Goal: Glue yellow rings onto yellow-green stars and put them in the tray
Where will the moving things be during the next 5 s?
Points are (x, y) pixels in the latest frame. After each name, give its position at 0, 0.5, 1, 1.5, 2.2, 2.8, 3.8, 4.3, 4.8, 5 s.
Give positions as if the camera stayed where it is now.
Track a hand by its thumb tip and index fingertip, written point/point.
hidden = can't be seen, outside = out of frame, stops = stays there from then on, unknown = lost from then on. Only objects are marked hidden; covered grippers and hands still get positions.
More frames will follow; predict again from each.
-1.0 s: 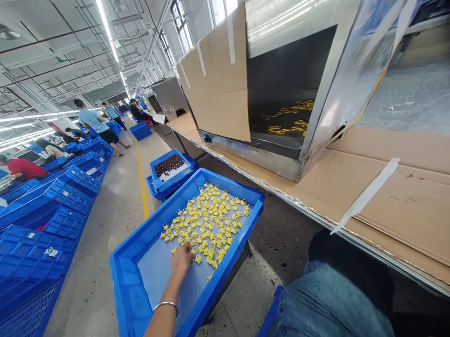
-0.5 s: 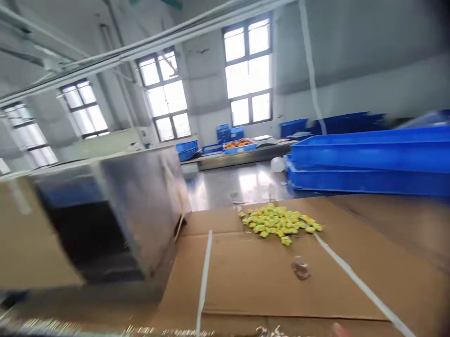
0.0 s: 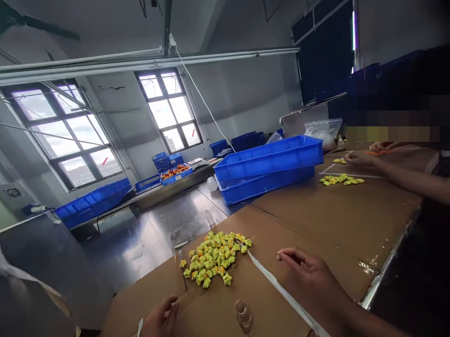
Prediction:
small translucent glue bottle: hidden hidden (209, 216) (202, 209) (208, 316) (222, 304) (226, 298) stops
right hand: (281, 255)/(277, 260) (240, 243)/(239, 240) (247, 228)/(243, 231) (246, 225)/(244, 227) stops

